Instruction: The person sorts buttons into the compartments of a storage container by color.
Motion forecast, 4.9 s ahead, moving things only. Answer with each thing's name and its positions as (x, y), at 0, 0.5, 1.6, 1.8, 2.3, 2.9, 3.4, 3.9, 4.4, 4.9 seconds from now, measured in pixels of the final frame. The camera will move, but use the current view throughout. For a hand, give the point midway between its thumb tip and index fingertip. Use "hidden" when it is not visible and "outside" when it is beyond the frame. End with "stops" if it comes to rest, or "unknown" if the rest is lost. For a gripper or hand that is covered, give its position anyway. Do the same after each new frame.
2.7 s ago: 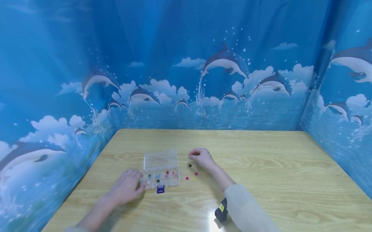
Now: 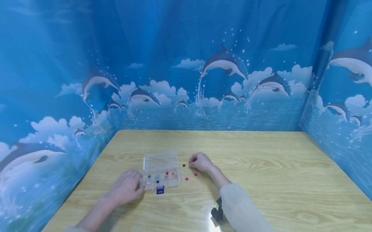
black button: (184, 166) (184, 166) (185, 166) (186, 167) (186, 161) (182, 158) (175, 159) (167, 163) (159, 169) (155, 173)
right hand: (188, 165) (183, 165) (186, 168) (186, 168) (187, 162) (183, 159) (175, 159) (168, 164) (160, 169) (155, 173)

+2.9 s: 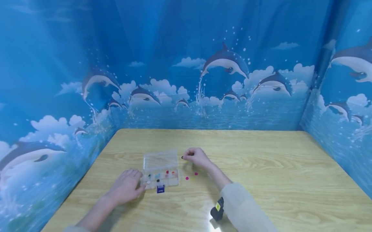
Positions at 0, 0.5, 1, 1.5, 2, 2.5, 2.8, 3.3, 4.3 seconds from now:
black button: (182, 157) (175, 158) (167, 162) (160, 168) (155, 173) (154, 175) (153, 175) (153, 183) (153, 183)
right hand: (183, 158) (175, 159) (168, 163) (160, 169) (155, 173) (154, 174) (154, 175) (156, 171) (178, 157)

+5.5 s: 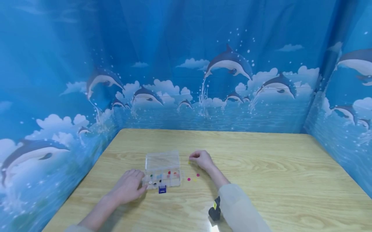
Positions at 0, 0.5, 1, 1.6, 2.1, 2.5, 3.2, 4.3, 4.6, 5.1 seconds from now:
yellow button: (190, 163) (189, 164) (188, 163) (190, 163) (192, 160) (194, 156) (188, 157) (172, 166) (169, 169) (167, 172)
right hand: (189, 159) (188, 162) (188, 162) (189, 164) (192, 158) (194, 154) (189, 156) (172, 164) (169, 168) (167, 172)

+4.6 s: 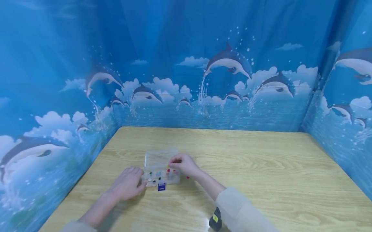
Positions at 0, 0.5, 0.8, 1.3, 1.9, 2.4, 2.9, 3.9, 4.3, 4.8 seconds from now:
yellow button: (168, 167) (166, 170) (165, 172) (165, 173) (167, 178) stops
right hand: (168, 166) (166, 170) (166, 171) (165, 173) (168, 169) (175, 165) (186, 169) (192, 177) stops

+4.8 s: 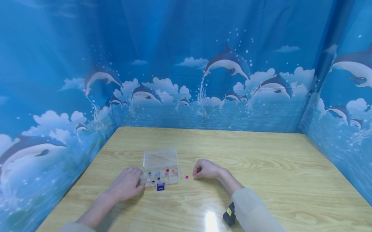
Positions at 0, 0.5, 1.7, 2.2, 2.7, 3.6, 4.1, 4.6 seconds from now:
yellow button: (193, 178) (193, 176) (187, 170) (181, 168) (174, 166) (166, 170) (164, 173) (166, 177)
right hand: (194, 177) (194, 175) (187, 170) (180, 167) (174, 166) (166, 170) (164, 172) (166, 169)

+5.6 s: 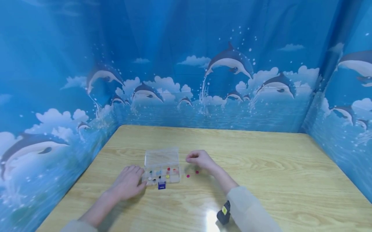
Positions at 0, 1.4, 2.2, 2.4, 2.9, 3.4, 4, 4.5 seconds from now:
pink button: (197, 172) (197, 172) (198, 173) (198, 173) (198, 172) (196, 167) (191, 163) (185, 164)
right hand: (186, 160) (195, 172) (196, 173) (197, 173) (197, 171) (196, 167) (190, 163) (185, 164)

